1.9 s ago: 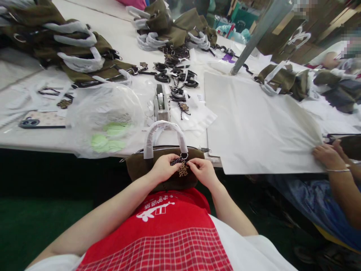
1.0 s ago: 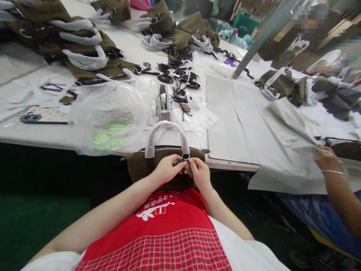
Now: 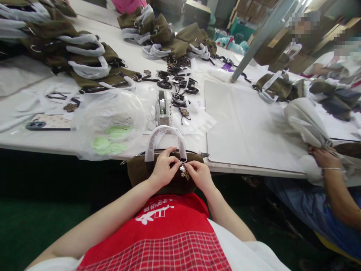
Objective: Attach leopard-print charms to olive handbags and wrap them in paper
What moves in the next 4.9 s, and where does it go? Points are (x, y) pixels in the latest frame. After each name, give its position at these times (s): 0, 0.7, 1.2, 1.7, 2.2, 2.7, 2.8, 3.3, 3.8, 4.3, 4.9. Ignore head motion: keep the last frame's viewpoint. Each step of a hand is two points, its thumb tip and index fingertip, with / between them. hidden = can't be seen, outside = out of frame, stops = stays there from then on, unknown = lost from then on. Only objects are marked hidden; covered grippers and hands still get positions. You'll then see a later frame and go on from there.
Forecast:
leopard-print charm with cord: (184, 172) (179, 169) (178, 166) (178, 168) (180, 168) (181, 168) (182, 168) (182, 168) (184, 167) (186, 166) (183, 169)
left hand: (180, 162)/(180, 166) (174, 162)/(176, 164) (177, 166)/(182, 163) (180, 159)/(180, 163) (176, 159)/(178, 158) (180, 160)/(181, 155) (180, 160)/(180, 156) (181, 160)/(181, 159) (184, 161)/(184, 160) (184, 160)/(184, 156) (186, 159)/(185, 162)
right hand: (186, 164)/(184, 168) (183, 166)/(179, 170) (185, 166)/(182, 169) (183, 165)/(179, 168) (187, 162)/(183, 158) (185, 157)/(183, 158) (183, 157)/(182, 159) (186, 158)/(184, 161) (185, 157)/(184, 161) (189, 156)/(187, 158) (192, 163)/(187, 161)

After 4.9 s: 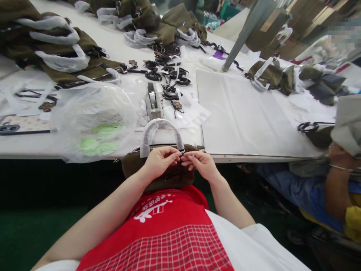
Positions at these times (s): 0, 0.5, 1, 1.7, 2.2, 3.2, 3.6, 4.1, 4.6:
white wrapping paper sheet: hidden hidden hidden hidden (192, 114) (193, 113) (192, 109) (194, 101) (215, 142)
left hand: (181, 154)/(181, 156) (183, 160)/(184, 165) (182, 161)/(183, 165) (176, 155)/(180, 157) (181, 163)/(180, 162) stops
right hand: (188, 157)/(183, 156) (185, 164)/(178, 166) (183, 165)/(180, 168) (185, 159)/(181, 160) (182, 161)/(183, 159) (194, 110)/(194, 116) (197, 103)/(196, 107) (199, 93)/(199, 97) (240, 132)/(238, 125)

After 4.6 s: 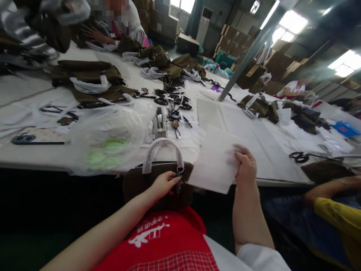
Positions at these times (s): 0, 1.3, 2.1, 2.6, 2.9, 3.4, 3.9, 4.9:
leopard-print charm with cord: (179, 184) (177, 185) (180, 183) (180, 181) (180, 179) (179, 176) (178, 178) (177, 178)
white wrapping paper sheet: (214, 161) (175, 203) (175, 196) (176, 197) (177, 193) (178, 187) (181, 181) (173, 190)
white wrapping paper sheet: hidden (196, 138) (196, 138) (196, 138) (274, 177) (245, 154) (189, 126) (188, 135)
left hand: (183, 178)/(179, 180) (180, 181)/(175, 186) (183, 180)/(182, 175) (180, 179)/(180, 177) unknown
right hand: (236, 154)/(234, 147) (179, 176)/(178, 174) (185, 178)/(185, 179) (186, 174)/(186, 176) (261, 172)/(271, 174) (243, 155)/(242, 149) (184, 135)/(180, 130) (199, 170)/(199, 173)

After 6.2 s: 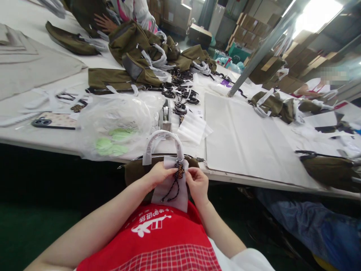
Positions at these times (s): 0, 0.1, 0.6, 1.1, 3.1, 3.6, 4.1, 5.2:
leopard-print charm with cord: (179, 172) (176, 173) (172, 167) (163, 178) hidden hidden hidden hidden
white wrapping paper sheet: (171, 185) (170, 185) (169, 185) (164, 182) hidden (173, 167) (175, 163) hidden
left hand: (180, 169)/(180, 166) (180, 169)/(180, 166) (178, 168)/(180, 165) (174, 161)/(175, 170) unknown
right hand: (186, 170)/(187, 170) (181, 167)/(181, 168) (178, 162)/(174, 164) (177, 160)/(177, 169) (185, 122)/(187, 122) (180, 113)/(184, 115) (176, 110)/(177, 110) unknown

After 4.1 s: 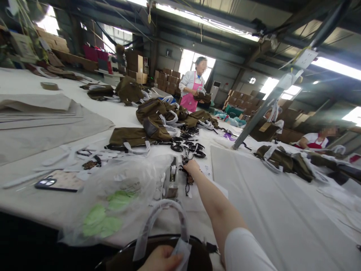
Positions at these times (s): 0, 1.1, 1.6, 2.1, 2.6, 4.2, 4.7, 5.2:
white wrapping paper sheet: (181, 254) hidden outside outside outside outside outside outside
coiled black strap: (187, 162) hidden (209, 192) stops

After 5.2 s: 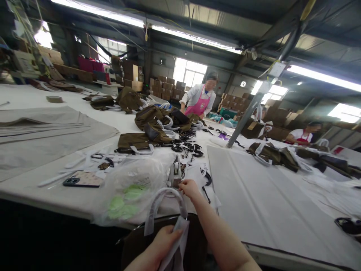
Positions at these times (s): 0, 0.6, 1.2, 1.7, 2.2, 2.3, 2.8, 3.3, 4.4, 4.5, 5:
leopard-print charm with cord: hidden (170, 270) outside (162, 264) hidden hidden hidden hidden hidden hidden hidden
white wrapping paper sheet: (175, 245) (173, 269) outside outside (169, 251) (170, 250) (175, 236) (176, 232) (167, 259) (165, 261) (171, 247)
right hand: (178, 186)/(180, 189) (190, 220)/(193, 225) (184, 227)/(189, 235) (183, 240)/(183, 243) (172, 238)/(171, 253) (172, 237)/(171, 252) (172, 233)/(174, 247) (174, 228)/(174, 242) (170, 257)/(173, 251) (172, 261)/(176, 259) (177, 176)/(177, 179)

